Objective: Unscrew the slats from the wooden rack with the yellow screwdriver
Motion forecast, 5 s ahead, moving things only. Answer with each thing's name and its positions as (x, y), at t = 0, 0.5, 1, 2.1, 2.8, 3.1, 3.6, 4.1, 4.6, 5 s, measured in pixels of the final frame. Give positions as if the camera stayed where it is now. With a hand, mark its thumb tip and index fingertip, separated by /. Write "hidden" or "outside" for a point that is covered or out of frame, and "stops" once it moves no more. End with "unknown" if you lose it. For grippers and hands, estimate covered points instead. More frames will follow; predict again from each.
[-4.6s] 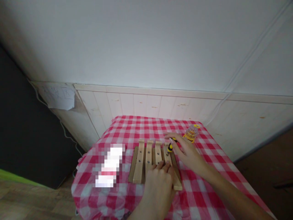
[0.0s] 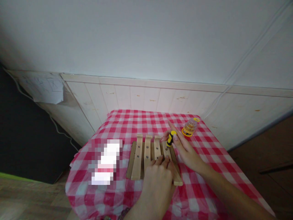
yellow and black screwdriver: (170, 139) (173, 137) (176, 136) (173, 141) (175, 138) stops

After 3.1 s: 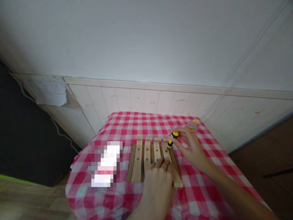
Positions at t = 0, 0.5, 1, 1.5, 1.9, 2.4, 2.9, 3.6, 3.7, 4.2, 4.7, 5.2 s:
left hand: (167, 179)/(173, 164) (168, 180)/(173, 164) (168, 180)/(173, 164) (169, 180)/(172, 164) (169, 181)/(173, 165) (168, 179)/(173, 164) (168, 180)/(172, 164) (170, 174)/(173, 162) (170, 174)/(173, 162) (171, 181)/(172, 162) (169, 179)/(172, 163) (168, 176)/(171, 164)
right hand: (172, 138)/(173, 134) (167, 138)/(166, 137) (173, 137)/(169, 131) (176, 136)/(171, 135) (172, 136)/(173, 128) (171, 138)/(171, 134) (171, 140)/(168, 135) (177, 137)/(173, 133) (178, 136)/(175, 132) (173, 138)/(172, 132) (173, 140)/(174, 135) (177, 142)/(174, 136)

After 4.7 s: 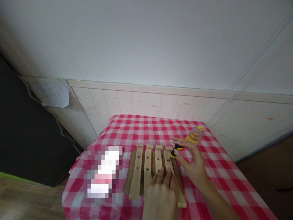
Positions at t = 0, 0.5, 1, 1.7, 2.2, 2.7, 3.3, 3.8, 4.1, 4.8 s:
yellow and black screwdriver: (175, 151) (177, 154) (178, 151) (182, 156) (183, 155) (190, 157) (202, 145) (189, 165) (183, 165) (180, 164)
right hand: (175, 149)/(177, 144) (179, 152)/(177, 146) (183, 150)/(176, 141) (171, 160)/(169, 158) (174, 156)/(170, 156) (184, 155)/(182, 156) (198, 148)/(192, 135) (186, 162)/(182, 152) (183, 160)/(179, 152) (181, 161)/(176, 154)

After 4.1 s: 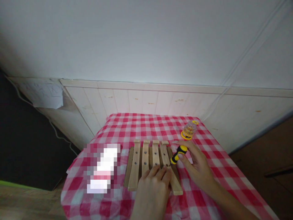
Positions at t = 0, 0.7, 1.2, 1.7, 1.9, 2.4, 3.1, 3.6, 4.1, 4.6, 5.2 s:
yellow and black screwdriver: (178, 155) (175, 155) (174, 155) (172, 158) (174, 158) (173, 156) stops
right hand: (178, 151)/(174, 144) (177, 152)/(172, 146) (177, 151)/(173, 142) (178, 155)/(169, 154) (177, 154)/(172, 155) (173, 153)/(166, 150) (172, 153)/(163, 147) (175, 153)/(165, 151) (172, 152)/(163, 137) (172, 156)/(165, 150) (174, 153)/(165, 149)

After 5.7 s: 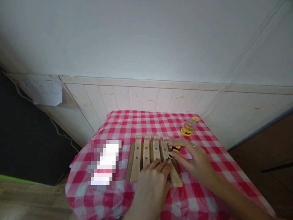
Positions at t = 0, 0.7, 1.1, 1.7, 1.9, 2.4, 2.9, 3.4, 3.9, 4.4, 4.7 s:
right hand: (173, 149)/(169, 145) (174, 144)/(174, 142) (177, 145)/(170, 138) (172, 147)/(170, 147) (172, 145)/(172, 144) (175, 149)/(167, 143) (178, 147)/(168, 141) (177, 150)/(169, 146) (178, 149)/(169, 144) (177, 149)/(168, 146) (180, 150)/(170, 144)

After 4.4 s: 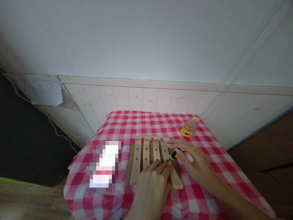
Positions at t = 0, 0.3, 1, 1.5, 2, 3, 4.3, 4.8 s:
right hand: (177, 150)/(168, 147) (180, 151)/(170, 145) (179, 149)/(181, 138) (182, 150)/(177, 148) (181, 151)/(175, 146) (178, 152)/(174, 146) (180, 148)/(174, 143) (180, 148)/(172, 143)

